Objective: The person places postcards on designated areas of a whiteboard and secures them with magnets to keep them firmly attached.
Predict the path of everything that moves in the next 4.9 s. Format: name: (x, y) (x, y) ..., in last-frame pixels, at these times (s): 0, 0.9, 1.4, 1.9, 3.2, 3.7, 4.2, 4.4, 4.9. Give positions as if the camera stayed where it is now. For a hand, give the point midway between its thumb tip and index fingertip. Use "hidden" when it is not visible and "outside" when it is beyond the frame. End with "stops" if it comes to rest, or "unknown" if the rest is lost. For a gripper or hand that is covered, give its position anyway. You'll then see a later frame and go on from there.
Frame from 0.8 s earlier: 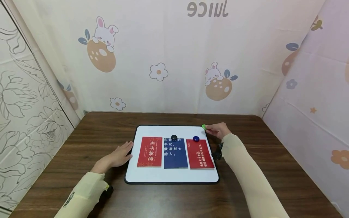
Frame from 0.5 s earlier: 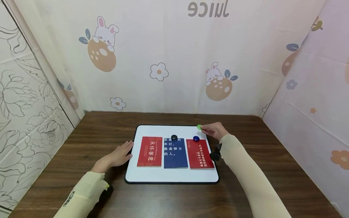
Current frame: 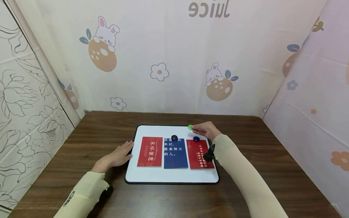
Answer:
green round magnet: (190, 127) (174, 128) (165, 131) (159, 133) (152, 136) (152, 136) (152, 136) (152, 136) hidden
right hand: (199, 126) (181, 127) (172, 130) (166, 132) (159, 133) stops

